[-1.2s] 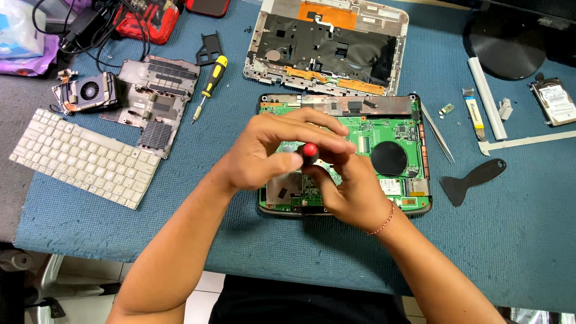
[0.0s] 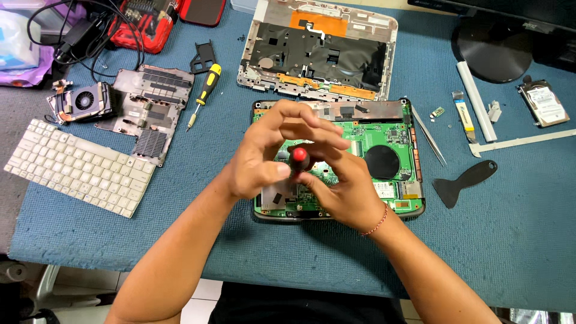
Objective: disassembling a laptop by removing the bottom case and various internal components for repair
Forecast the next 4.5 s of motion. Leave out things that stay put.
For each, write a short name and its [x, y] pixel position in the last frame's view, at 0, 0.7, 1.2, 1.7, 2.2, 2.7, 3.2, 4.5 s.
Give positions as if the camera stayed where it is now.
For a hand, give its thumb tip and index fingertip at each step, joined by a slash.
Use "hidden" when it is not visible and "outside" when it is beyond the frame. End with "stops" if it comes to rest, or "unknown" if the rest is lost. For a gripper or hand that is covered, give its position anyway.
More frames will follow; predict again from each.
red and black screwdriver: [299, 159] [322, 148] [340, 139] [325, 148] [305, 161] [299, 157] [305, 160] [378, 138]
left hand: [302, 171]/[315, 133] [290, 138]/[309, 93] [291, 142]/[314, 136] [289, 132]/[310, 127] [296, 162]/[324, 146] [297, 180]/[328, 128] [321, 187]/[299, 142] [323, 157]/[323, 138]
right hand: [297, 175]/[300, 154] [312, 166]/[314, 141] [327, 155]/[337, 127] [313, 161]/[316, 139] [315, 176]/[300, 153] [302, 172]/[300, 163] [299, 171]/[299, 160] [356, 138]/[380, 130]

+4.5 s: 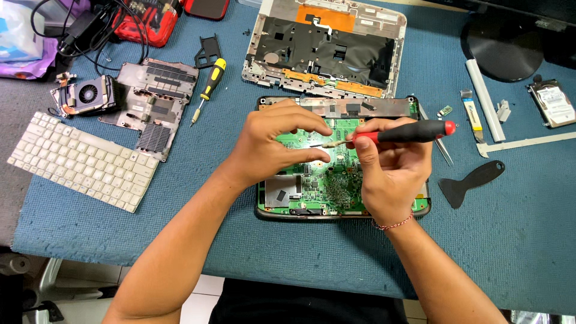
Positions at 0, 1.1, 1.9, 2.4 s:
red and black screwdriver: [387, 136] [318, 167] [317, 183] [306, 196]
left hand: [331, 155]/[331, 134] [308, 116]/[312, 114] [304, 152]/[322, 140] [317, 222]/[319, 199]
right hand: [364, 135]/[390, 128] [305, 182]/[312, 159] [302, 191]/[307, 168] [307, 196]/[310, 198]

